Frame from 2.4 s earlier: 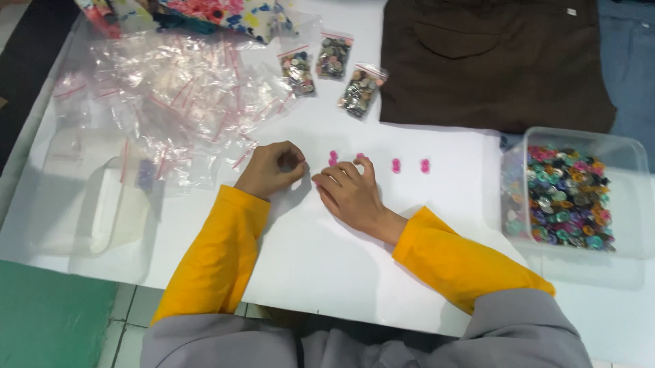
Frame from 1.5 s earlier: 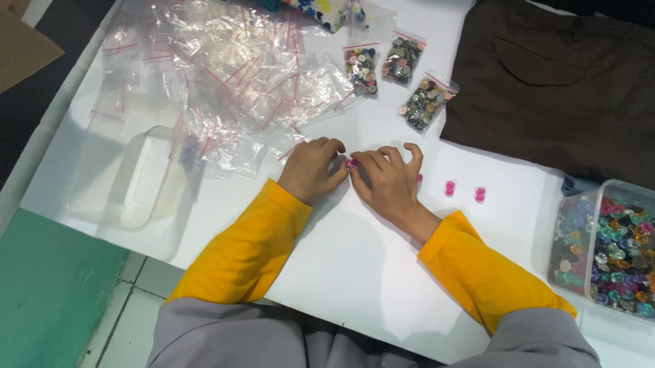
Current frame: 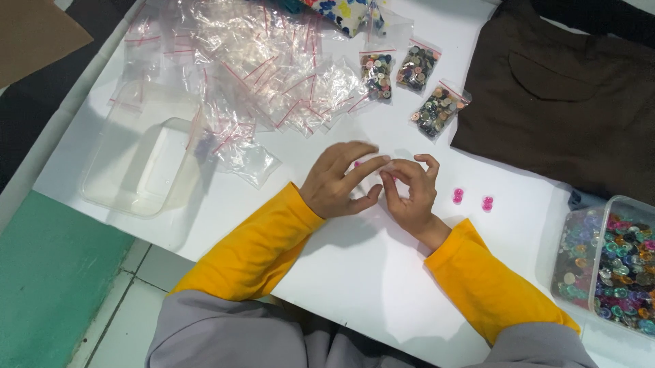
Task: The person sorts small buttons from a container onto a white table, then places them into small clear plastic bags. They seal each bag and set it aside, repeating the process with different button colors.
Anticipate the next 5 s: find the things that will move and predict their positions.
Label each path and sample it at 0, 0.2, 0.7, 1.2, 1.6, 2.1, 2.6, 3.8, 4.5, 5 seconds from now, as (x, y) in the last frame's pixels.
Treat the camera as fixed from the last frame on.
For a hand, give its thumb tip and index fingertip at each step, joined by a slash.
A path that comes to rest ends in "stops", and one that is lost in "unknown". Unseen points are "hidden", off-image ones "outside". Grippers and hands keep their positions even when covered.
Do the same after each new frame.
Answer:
small clear zip bag: (383, 171) (381, 172) (371, 169) (373, 175) (368, 179) (331, 121) (364, 156) (389, 182) (385, 160) (397, 186)
pair of pink buttons: (357, 165) (357, 165) hidden hidden hidden hidden (402, 149) (369, 194) hidden hidden
pair of pink buttons: (394, 173) (394, 173) (394, 173) (394, 173) (394, 173) (394, 173) (394, 173) (447, 165) hidden hidden
pair of pink buttons: (428, 182) (428, 182) (428, 182) (428, 182) (428, 182) (428, 182) (428, 182) (428, 182) (427, 179) (452, 158)
left hand: (381, 181)/(387, 159) (382, 178)/(395, 156) (381, 182)/(385, 148) (381, 187)/(382, 157) (378, 191)/(382, 163) (349, 136)/(332, 95) (370, 177)/(376, 133) (388, 176)/(413, 165) (372, 136)/(407, 139) (398, 172)/(424, 175)
right hand: (385, 172)/(389, 168) (385, 172)/(396, 163) (380, 178)/(388, 166) (381, 188)/(375, 165) (367, 203)/(367, 171) (363, 176)/(352, 167) (406, 155)/(404, 145) (449, 171)/(439, 159) (426, 184)/(422, 169) (452, 167)/(447, 150)

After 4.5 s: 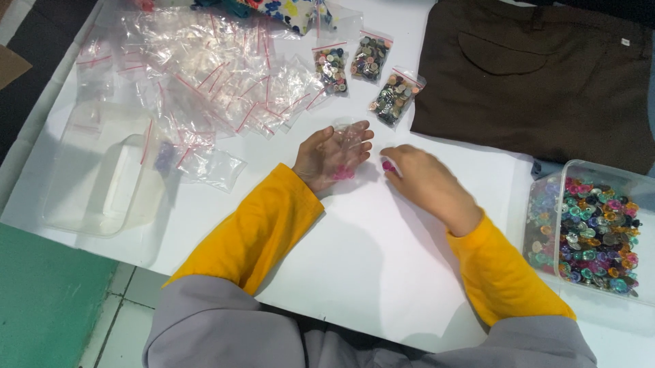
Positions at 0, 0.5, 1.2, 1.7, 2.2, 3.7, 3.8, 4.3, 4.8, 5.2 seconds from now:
small clear zip bag: (346, 151) (357, 176) (351, 156) (361, 182) (360, 176) (358, 161) (368, 147) (371, 138) (384, 146) (383, 148)
pair of pink buttons: (388, 166) (396, 140) hidden hidden hidden hidden hidden hidden hidden hidden
left hand: (328, 129)/(367, 128) (356, 161)/(385, 161) (340, 131)/(374, 129) (362, 169)/(390, 172) (355, 158)/(388, 159) (336, 137)/(371, 126) (360, 146)/(363, 121) (366, 154)/(368, 150) (379, 171)/(375, 150) (377, 171)/(374, 153)
right hand: (386, 170)/(382, 156) (397, 150)/(389, 133) (425, 179)/(419, 163) (403, 163)/(393, 149) (444, 179)/(444, 156) (360, 167)/(362, 165) (370, 153)/(371, 151) (382, 150)/(378, 147) (378, 159)/(379, 152) (376, 162)/(373, 149)

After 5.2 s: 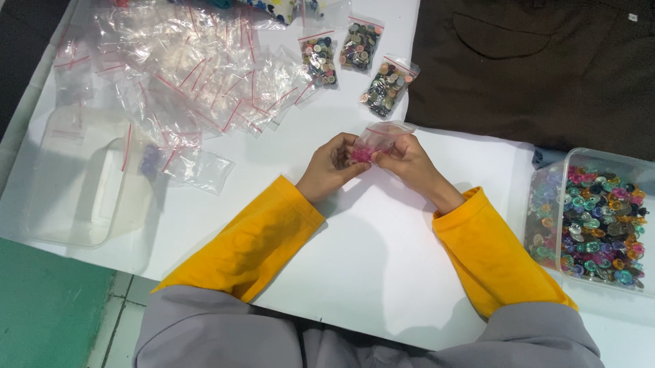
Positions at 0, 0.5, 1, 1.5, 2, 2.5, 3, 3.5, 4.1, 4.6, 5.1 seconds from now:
small clear zip bag: (377, 142) (384, 147) (380, 143) (378, 146) (386, 129) (378, 128) (372, 128) (377, 130) (379, 136) (371, 132) (367, 129)
left hand: (371, 166)/(367, 147) (371, 169)/(367, 152) (368, 165)/(361, 150) (365, 163)/(358, 144) (368, 159)/(368, 142) (365, 159)/(366, 145) (361, 151)/(363, 146) (368, 160)/(367, 149) (367, 162)/(367, 152) (357, 148)/(356, 146) (351, 145)/(349, 147)
right hand: (369, 157)/(365, 143) (374, 155)/(373, 144) (370, 151)/(366, 145) (371, 153)/(373, 141) (376, 145)/(376, 135) (380, 145)/(375, 131) (382, 141)/(376, 135) (371, 146)/(368, 143) (369, 147)/(365, 145) (373, 143)/(369, 140) (381, 134)/(368, 136)

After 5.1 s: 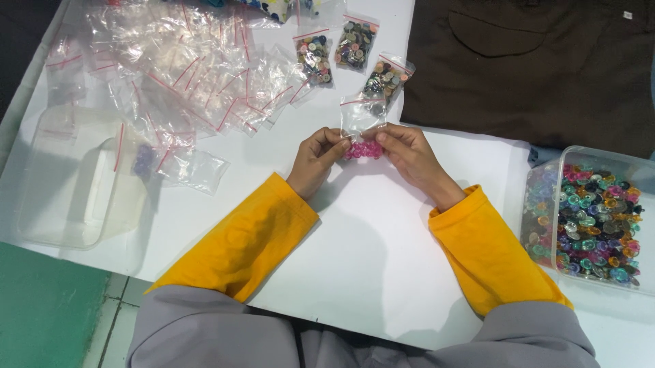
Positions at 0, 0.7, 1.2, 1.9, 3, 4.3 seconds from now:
small clear zip bag: (363, 128) (364, 138) (363, 138) (369, 158) (360, 160) (361, 134)
left hand: (347, 144)/(345, 146) (349, 144)/(348, 141) (358, 150)/(362, 142) (362, 163)/(365, 147) (349, 138)/(351, 139) (352, 141)/(352, 131)
right hand: (377, 133)/(365, 134) (367, 152)/(363, 142) (363, 157)/(359, 141) (378, 128)/(371, 136) (377, 130)/(361, 139) (368, 150)/(367, 121)

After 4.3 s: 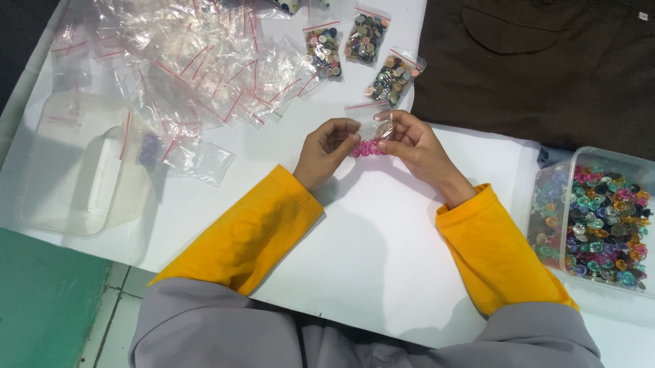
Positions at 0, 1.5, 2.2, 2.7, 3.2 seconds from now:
small clear zip bag: (368, 130) (214, 191) (76, 199) (96, 201) (118, 187)
left hand: (359, 138)/(359, 127) (228, 199)/(220, 191) (84, 205)/(74, 200) (111, 209)/(102, 197) (119, 210)/(119, 181)
right hand: (375, 146)/(374, 117) (219, 189)/(211, 172) (73, 182)/(52, 187) (100, 168)/(91, 176) (118, 164)/(106, 172)

